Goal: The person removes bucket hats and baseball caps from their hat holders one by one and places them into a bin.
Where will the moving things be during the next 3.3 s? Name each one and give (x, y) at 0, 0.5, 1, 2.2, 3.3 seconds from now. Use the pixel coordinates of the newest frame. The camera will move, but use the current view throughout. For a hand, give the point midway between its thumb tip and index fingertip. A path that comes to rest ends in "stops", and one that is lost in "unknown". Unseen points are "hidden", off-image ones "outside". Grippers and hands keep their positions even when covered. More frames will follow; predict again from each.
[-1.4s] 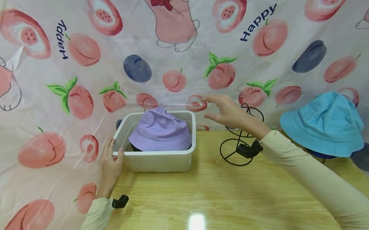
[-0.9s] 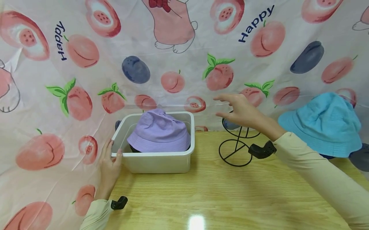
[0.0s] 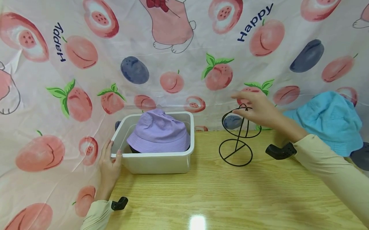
right hand: (232, 105) (245, 107) (256, 107) (289, 107) (318, 104)

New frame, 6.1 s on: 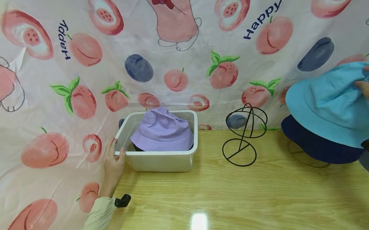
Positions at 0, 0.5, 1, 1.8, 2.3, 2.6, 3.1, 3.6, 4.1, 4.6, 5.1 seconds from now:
light blue bucket hat: hidden hidden (310, 100) (282, 102) (262, 101) (249, 101) (234, 102) (217, 99) (201, 102) (188, 105) (176, 107)

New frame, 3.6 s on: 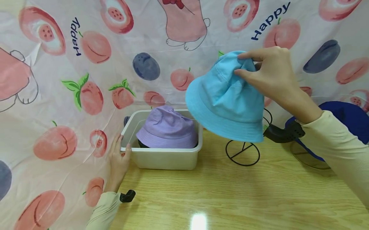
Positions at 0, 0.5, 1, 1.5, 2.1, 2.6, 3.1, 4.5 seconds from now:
light blue bucket hat: (227, 98) (212, 101) (198, 103) (186, 105) (178, 107) (172, 117) (165, 126) (166, 126)
right hand: (238, 63) (220, 68) (204, 72) (190, 75) (177, 85) (169, 98) (163, 111) (181, 114)

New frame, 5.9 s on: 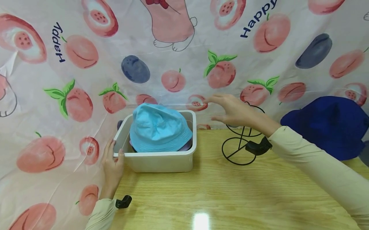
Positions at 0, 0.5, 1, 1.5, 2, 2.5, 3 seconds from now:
right hand: (208, 111) (221, 108) (237, 106) (256, 104) (276, 106) (294, 108) (307, 108)

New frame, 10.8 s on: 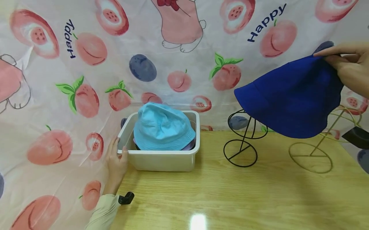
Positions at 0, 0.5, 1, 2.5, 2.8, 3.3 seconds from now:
dark blue bucket hat: (293, 98) (270, 94) (250, 92) (193, 93) (180, 94) (163, 107)
right hand: (318, 52) (297, 48) (274, 49) (208, 54) (193, 58) (172, 74)

